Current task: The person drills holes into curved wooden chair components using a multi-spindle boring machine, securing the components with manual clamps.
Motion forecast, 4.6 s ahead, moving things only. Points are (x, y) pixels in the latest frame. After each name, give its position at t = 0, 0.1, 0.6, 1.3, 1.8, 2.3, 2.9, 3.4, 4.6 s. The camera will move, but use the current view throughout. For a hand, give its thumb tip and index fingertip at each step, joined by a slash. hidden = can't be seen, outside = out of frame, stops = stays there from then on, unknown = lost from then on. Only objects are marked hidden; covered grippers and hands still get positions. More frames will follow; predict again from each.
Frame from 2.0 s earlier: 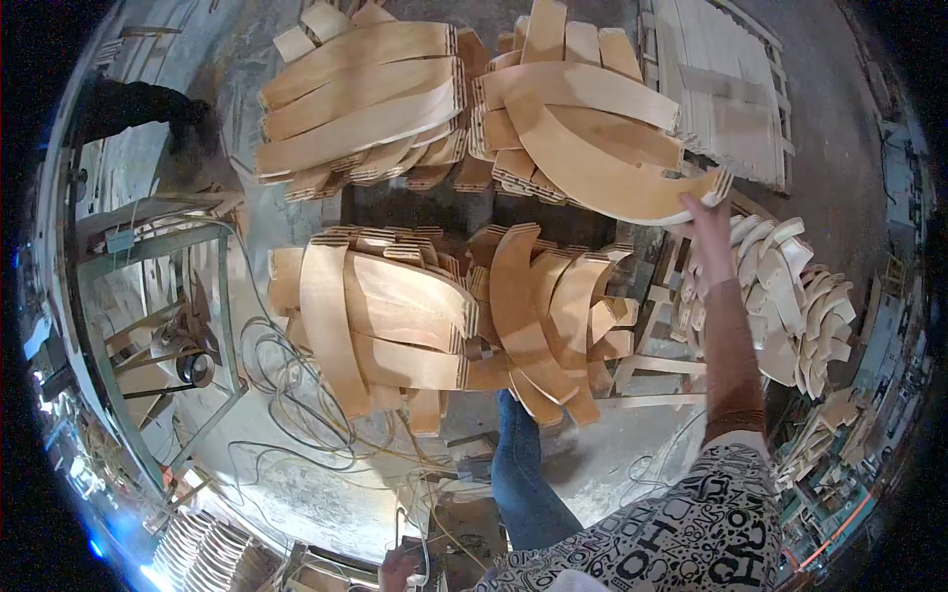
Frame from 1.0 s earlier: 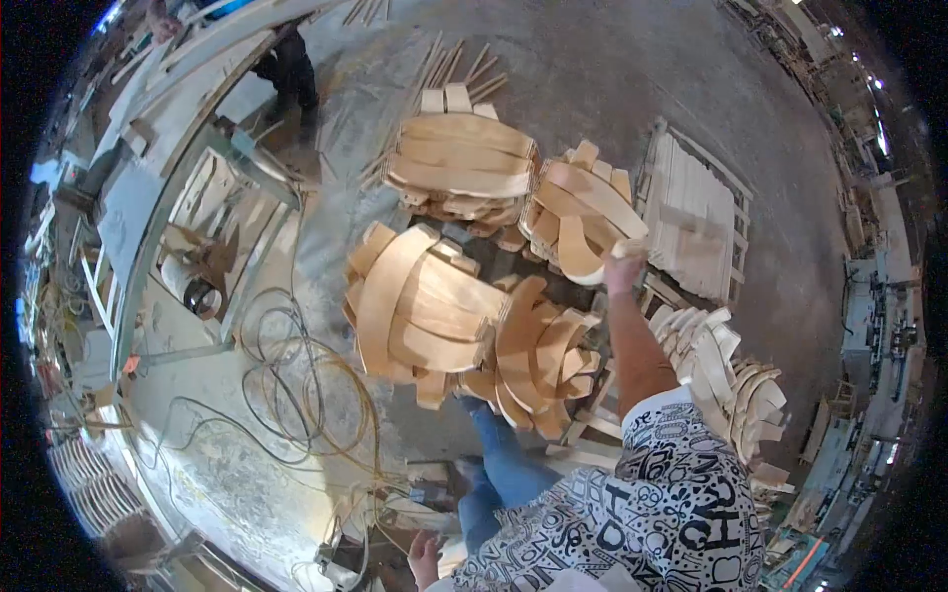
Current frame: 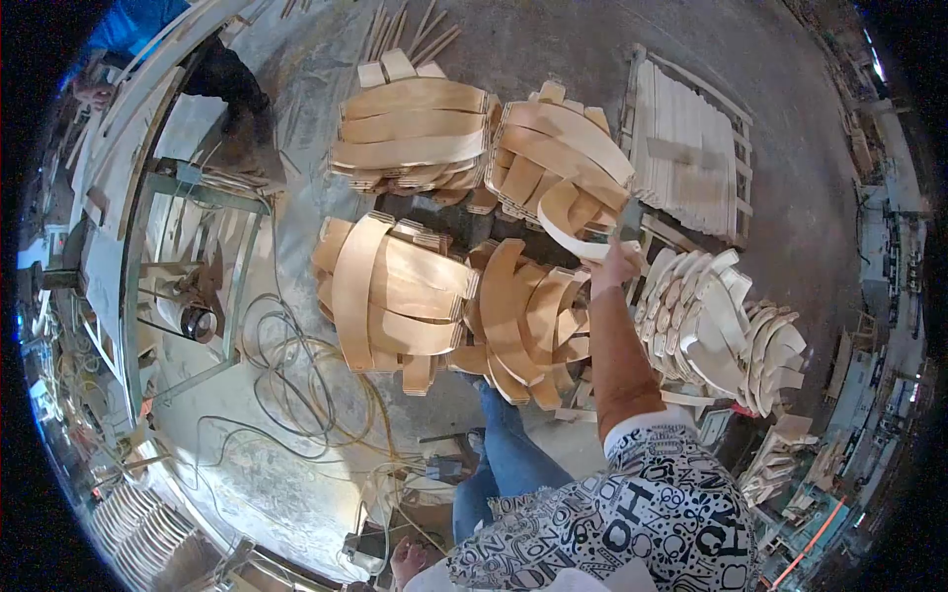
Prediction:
curved wooden chair slat: (561, 228) (571, 236) (549, 188) (549, 188) (549, 188) (549, 188) (549, 188) hidden hidden
curved wooden chair slat: (354, 289) (354, 289) (354, 289) (354, 289) (354, 289) (360, 292) (436, 421) outside outside
left hand: (417, 543)/(409, 532) (417, 544)/(410, 533) (391, 541)/(388, 527) (412, 538)/(405, 533) (420, 551)/(418, 546) (451, 555)/(445, 547) (457, 559)/(433, 552) outside outside
right hand: (611, 234)/(621, 248) (629, 249)/(634, 256) (442, 261)/(468, 241) (476, 181)/(488, 152) (484, 187)/(478, 165) (374, 243)/(379, 213) (489, 392)/(478, 369) outside outside

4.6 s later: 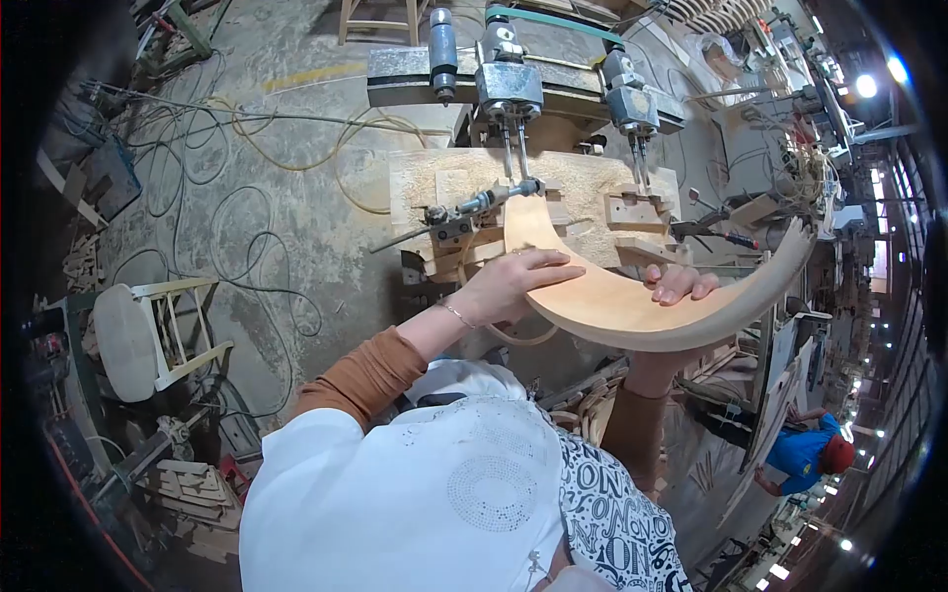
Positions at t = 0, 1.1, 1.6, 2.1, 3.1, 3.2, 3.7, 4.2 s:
curved wooden chair slat: (622, 311) (614, 323) (616, 328) (597, 336) (604, 354) (601, 353) (587, 299) (635, 336)
sliding wooden jig table: (555, 210) (555, 210) (555, 210) (555, 210) (555, 210) (541, 221) (538, 201) (544, 211)
left hand: (545, 295)/(579, 271) (486, 306)/(512, 265) (409, 255)/(421, 229) (414, 205)/(427, 178) (421, 244)/(448, 209) (422, 241)/(452, 207) (422, 235)/(444, 210) (422, 234)/(435, 217)
right hand: (738, 344)/(697, 293) (543, 256)/(553, 221) (543, 249)/(554, 220) (536, 256)/(547, 228) (538, 254)/(548, 225) (537, 254)/(548, 224) (544, 228)/(537, 221) (835, 290)/(837, 233)

